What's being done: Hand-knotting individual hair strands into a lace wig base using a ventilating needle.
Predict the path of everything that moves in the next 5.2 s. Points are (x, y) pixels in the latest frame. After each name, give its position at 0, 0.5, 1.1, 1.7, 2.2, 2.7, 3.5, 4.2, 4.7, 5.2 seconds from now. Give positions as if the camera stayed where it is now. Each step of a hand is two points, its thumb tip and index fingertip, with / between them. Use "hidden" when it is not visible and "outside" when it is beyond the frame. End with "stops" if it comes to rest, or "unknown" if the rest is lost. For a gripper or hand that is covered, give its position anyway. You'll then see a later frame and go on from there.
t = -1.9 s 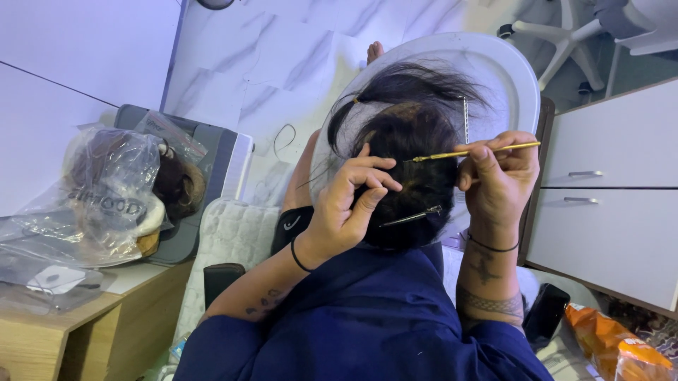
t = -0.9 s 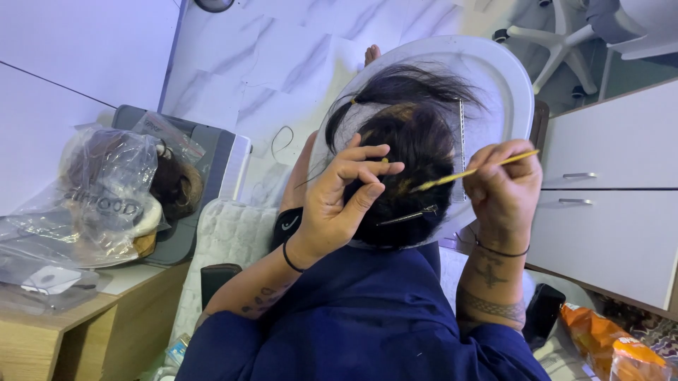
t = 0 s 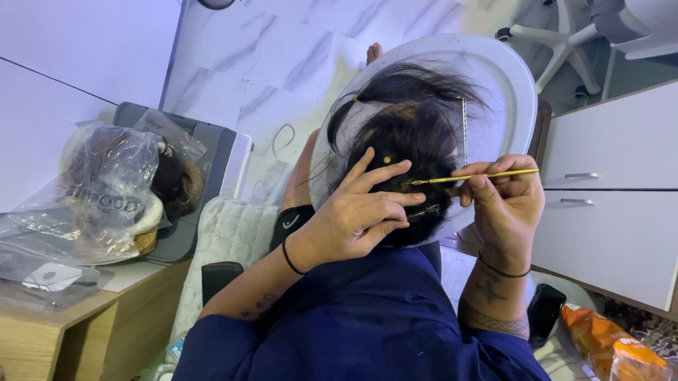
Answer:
gold ventilating needle: (474, 177) (473, 174) (462, 170) (466, 169) (470, 177) (476, 173) (483, 104) (476, 181) (475, 181) (464, 170)
left hand: (413, 221)/(407, 221) (412, 223)/(406, 223) (388, 182)/(382, 180) (377, 178)/(376, 182) (384, 178)/(383, 185) (378, 179)/(376, 185) (390, 200)/(387, 201) (409, 222)/(401, 221) stops
right hand: (475, 177)/(500, 170) (478, 175)/(498, 168) (460, 172)/(483, 161) (465, 169)/(489, 158) (467, 178)/(491, 172) (477, 168)/(499, 167) (485, 97)/(502, 101) (477, 182)/(500, 177) (477, 182)/(500, 180) (465, 166)/(481, 165)

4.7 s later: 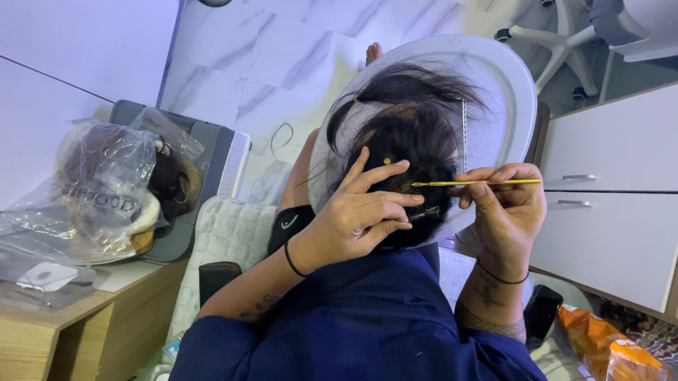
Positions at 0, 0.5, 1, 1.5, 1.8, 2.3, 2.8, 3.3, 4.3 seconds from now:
gold ventilating needle: (476, 183) (464, 172) (463, 175) (466, 173) (471, 177) (474, 180) (474, 142) (469, 115) (549, 170)
left hand: (408, 223)/(401, 223) (406, 222)/(401, 224) (383, 179)/(377, 175) (378, 178)/(376, 185) (387, 185)/(384, 190) (383, 182)/(380, 187) (389, 188)/(384, 193) (398, 193)/(394, 196) (320, 119)/(315, 112)
right hand: (477, 184)/(500, 182) (465, 168)/(482, 167) (461, 175)/(484, 166) (464, 173)/(486, 163) (473, 173)/(492, 168) (480, 175)/(498, 173) (475, 138)/(496, 137) (471, 108)/(489, 110) (559, 171)/(567, 178)

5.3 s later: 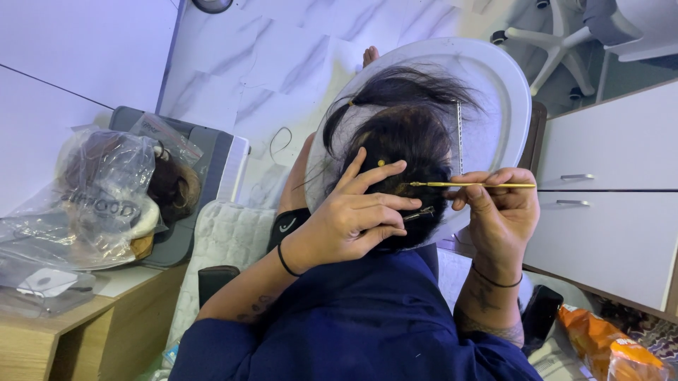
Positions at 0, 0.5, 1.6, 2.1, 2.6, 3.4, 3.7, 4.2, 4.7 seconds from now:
gold ventilating needle: (472, 185) (462, 175) (456, 178) (464, 176) (465, 185) (473, 171) (477, 155) (482, 131) (529, 135)
left hand: (406, 231)/(398, 229) (406, 230)/(398, 228) (376, 177)/(375, 181) (385, 180)/(381, 185) (388, 182)/(384, 186) (385, 189)/(380, 191) (386, 192)/(381, 194) (389, 193)/(384, 195) (406, 221)/(404, 223)
right hand: (473, 188)/(494, 186) (467, 172)/(482, 170) (462, 176)/(480, 171) (472, 174)/(492, 171) (470, 183)/(490, 179) (485, 164)/(502, 165) (488, 147)/(504, 149) (493, 124)/(508, 129) (542, 135)/(546, 143)

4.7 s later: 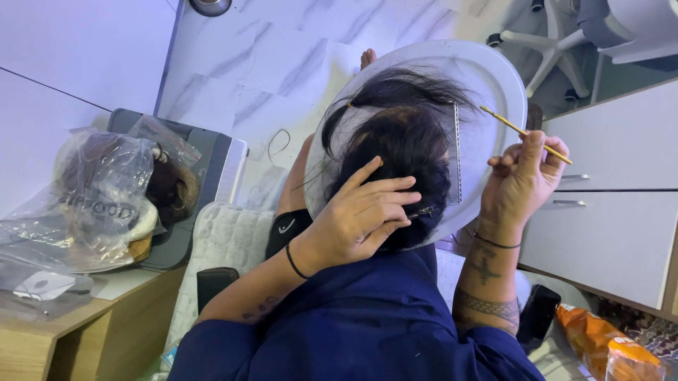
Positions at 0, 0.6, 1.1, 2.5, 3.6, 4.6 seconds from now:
gold ventilating needle: (527, 135) (474, 180) (473, 181) (456, 173) (457, 175) (473, 186)
left hand: (406, 220)/(403, 222) (407, 224)/(399, 225) (407, 223)/(398, 224) (393, 189)/(387, 187) (378, 176)/(374, 180) (392, 180)/(388, 184)
right hand: (539, 135)/(543, 144) (479, 178)/(498, 177) (475, 180)/(497, 180) (460, 171)/(477, 164) (461, 173)/(477, 166) (481, 179)/(494, 180)

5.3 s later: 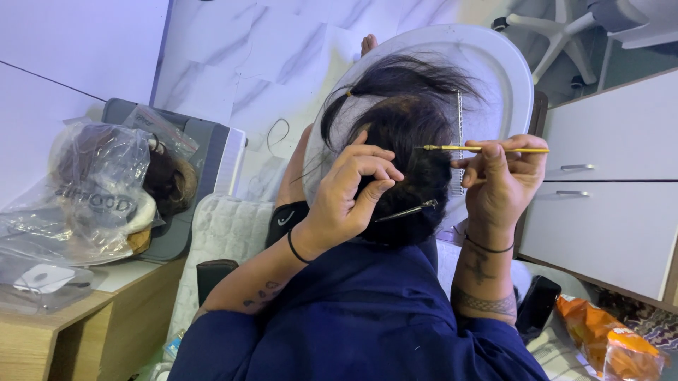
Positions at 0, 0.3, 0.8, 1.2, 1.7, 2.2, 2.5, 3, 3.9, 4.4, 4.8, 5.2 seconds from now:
gold ventilating needle: (485, 149) (490, 125) (471, 187) (497, 162) (474, 178) (466, 167) (458, 167) (458, 168) (467, 168) (467, 169) (468, 168) (468, 176)
left hand: (394, 178)/(388, 182) (395, 181)/(390, 182) (391, 175)/(386, 177) (406, 218)/(397, 221) (407, 222)/(399, 221) (409, 222)/(400, 220) (394, 204)/(387, 202) (393, 178)/(387, 173) (383, 174)/(378, 179) (384, 175)/(380, 181) (386, 172)/(382, 179) (391, 177)/(386, 182)
right hand: (496, 144)/(512, 147) (499, 119)/(514, 125) (474, 187)/(488, 185) (508, 158)/(512, 160) (478, 178)/(498, 176) (472, 163)/(487, 161) (464, 164)/(481, 158) (464, 166)/(481, 160) (475, 168)/(494, 161) (475, 168)/(495, 163) (477, 167)/(497, 161) (474, 174)/(496, 171)

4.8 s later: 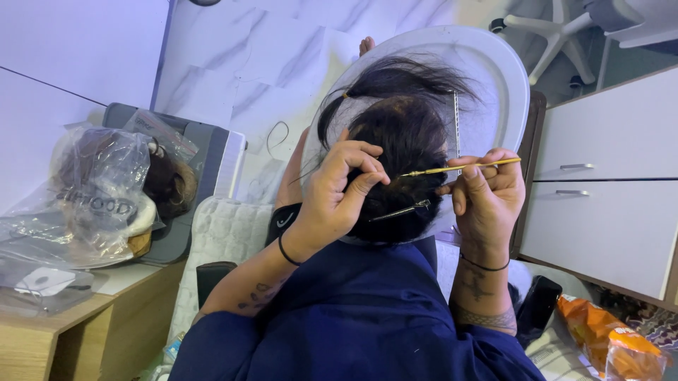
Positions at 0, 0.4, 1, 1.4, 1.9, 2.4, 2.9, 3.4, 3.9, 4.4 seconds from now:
gold ventilating needle: (464, 167) (464, 175) (473, 166) (490, 137) (523, 126) (534, 132) (509, 93) (471, 96) (484, 91) (523, 79)
left hand: (380, 171)/(376, 177) (385, 176)/(380, 181) (388, 178)/(382, 181) (387, 179)/(382, 181) (402, 177)/(406, 123) (387, 88)/(376, 47) (367, 98)/(352, 73) (359, 94)/(353, 84) (357, 86)/(355, 77) (356, 82)/(355, 83)
right hand: (472, 165)/(492, 160) (470, 173)/(491, 169) (485, 158)/(499, 160) (504, 130)/(518, 135) (539, 126)/(539, 134) (553, 133)/(549, 131) (494, 94)/(499, 88) (463, 101)/(463, 93) (481, 93)/(483, 90) (523, 79)/(523, 77)

